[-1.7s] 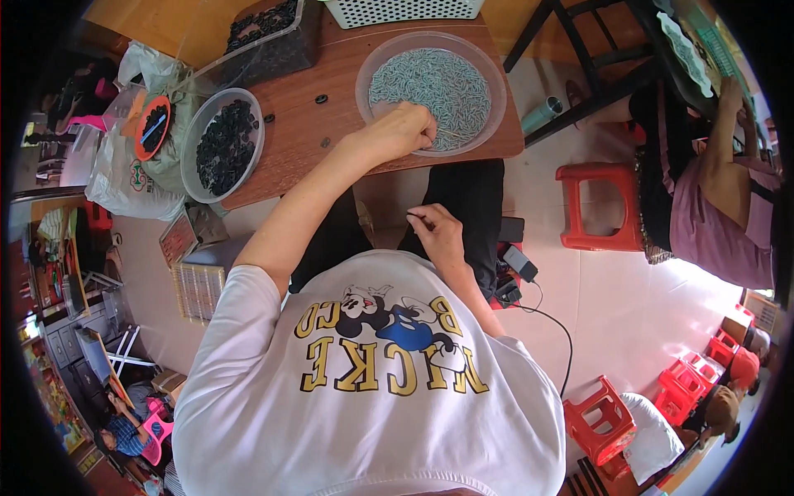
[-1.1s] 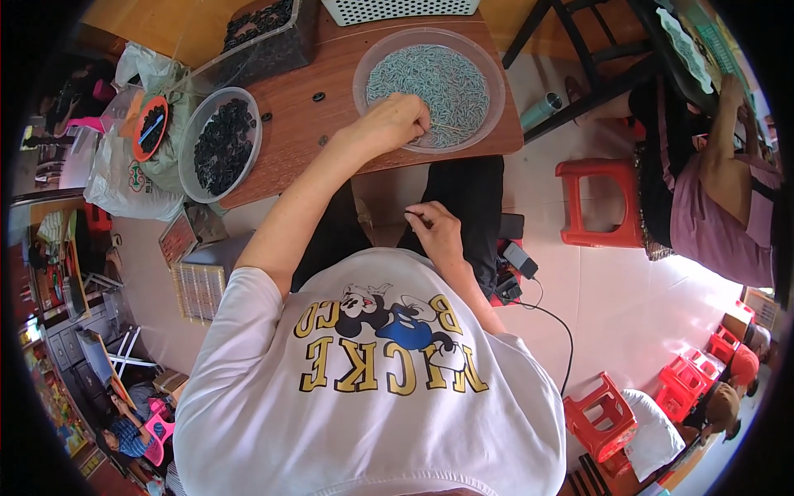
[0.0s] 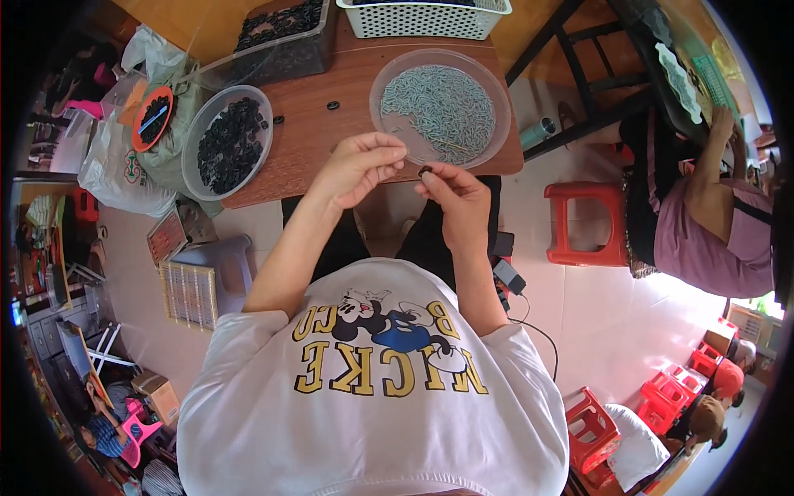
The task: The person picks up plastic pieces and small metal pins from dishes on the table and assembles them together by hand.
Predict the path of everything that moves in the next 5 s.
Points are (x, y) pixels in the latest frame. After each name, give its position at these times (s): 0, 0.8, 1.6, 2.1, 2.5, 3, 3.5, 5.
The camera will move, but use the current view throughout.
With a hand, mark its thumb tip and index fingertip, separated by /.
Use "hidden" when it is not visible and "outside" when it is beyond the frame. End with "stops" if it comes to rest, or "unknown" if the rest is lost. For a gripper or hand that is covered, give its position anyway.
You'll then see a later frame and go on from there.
black plastic clip base: (426, 170) (388, 170) (390, 176) (379, 166) (353, 160) (351, 163) (353, 164) (360, 168)
black oval plastic cap: (333, 105) (333, 105) (333, 105) (334, 108) (336, 143) (344, 151) (351, 157) (357, 164)
small metal pin: (411, 160) (383, 176) (385, 177) (374, 166) (349, 155) (349, 160) hidden hidden
left hand: (398, 152)/(402, 148) (372, 169)/(375, 159) (337, 126)/(335, 113) (332, 118)/(336, 106) (325, 146)/(331, 138) (335, 159)/(334, 148) (343, 167)/(345, 151) (349, 174)/(352, 160)
right hand: (428, 178)/(426, 167) (392, 177)/(392, 167) (393, 181)/(393, 173) (384, 171)/(383, 159) (359, 159)/(356, 153) (357, 163)/(357, 160) (358, 166)/(358, 156) (361, 176)/(359, 158)

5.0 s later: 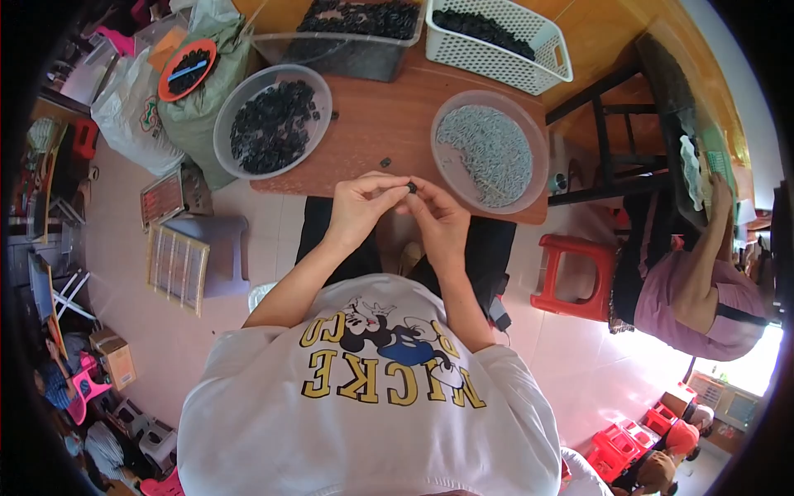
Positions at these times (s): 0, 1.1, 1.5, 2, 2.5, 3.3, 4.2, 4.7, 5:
black plastic clip base: (386, 162) (385, 164) (385, 165) (432, 255) (435, 251) (452, 241) (459, 206) (448, 207) (446, 213)
left hand: (401, 193)/(406, 180) (338, 101)/(341, 99) (336, 110)/(336, 109) (412, 161)/(419, 153) (458, 184)/(458, 180) (461, 178)/(462, 178) (435, 198)/(441, 191) (431, 200)/(435, 190) (433, 209)/(435, 198)
right hand: (411, 198)/(412, 180) (391, 167)/(386, 152) (391, 167)/(391, 163) (434, 252)/(434, 246) (440, 251)/(438, 245) (455, 243)/(450, 237) (460, 212)/(460, 204) (450, 214)/(450, 206) (445, 218)/(445, 214)

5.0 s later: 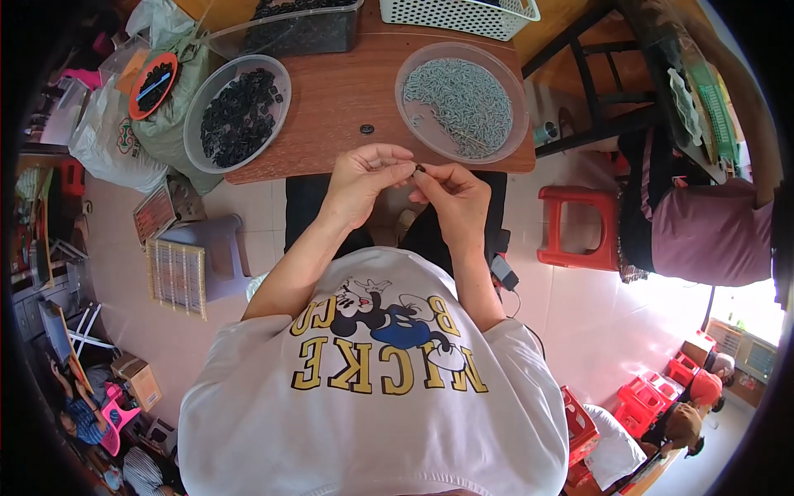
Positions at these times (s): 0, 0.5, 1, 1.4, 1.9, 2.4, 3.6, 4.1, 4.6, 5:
black plastic clip base: (419, 169) (402, 168) (396, 187) (403, 180) (387, 146) (361, 143) (376, 154) (372, 163) stops
black oval plastic cap: (366, 129) (366, 129) (366, 129) (366, 129) (361, 129) (348, 135) (373, 150) (370, 158) stops
small metal pin: hidden hidden hidden (397, 177) (381, 140) (357, 143) hidden hidden hidden hidden
left hand: (406, 167)/(408, 155) (387, 163)/(388, 152) (384, 188)/(389, 167) (363, 137)/(362, 121) (353, 136)/(356, 123) (341, 147)/(345, 129) (364, 166)/(369, 141) (359, 160)/(365, 154) (363, 163)/(364, 155) (358, 164)/(359, 156)
right hand: (420, 174)/(420, 171) (406, 175)/(406, 170) (397, 194)/(396, 190) (407, 186)/(406, 180) (391, 149)/(390, 139) (368, 147)/(366, 143) (377, 161)/(375, 139) (371, 169)/(378, 139) (378, 167)/(382, 148) (376, 168)/(378, 166)

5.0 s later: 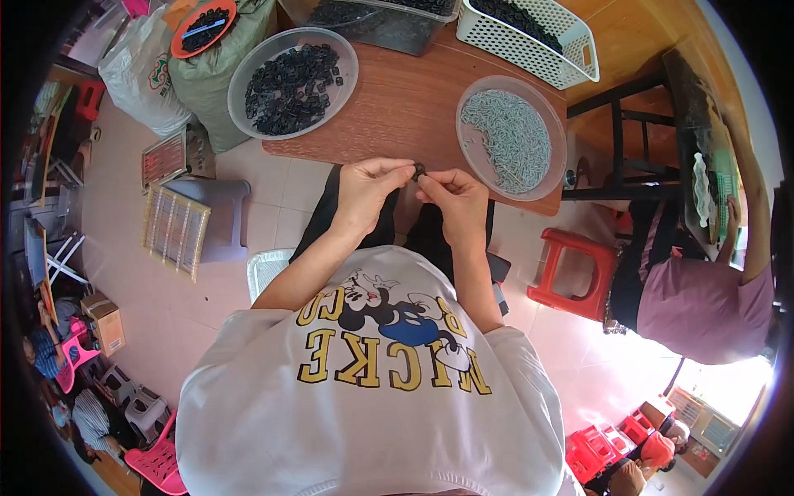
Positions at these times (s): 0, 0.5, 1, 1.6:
left hand: (407, 170)/(409, 163) (401, 164)/(406, 160) (407, 168)/(410, 162) (410, 188)/(413, 170)

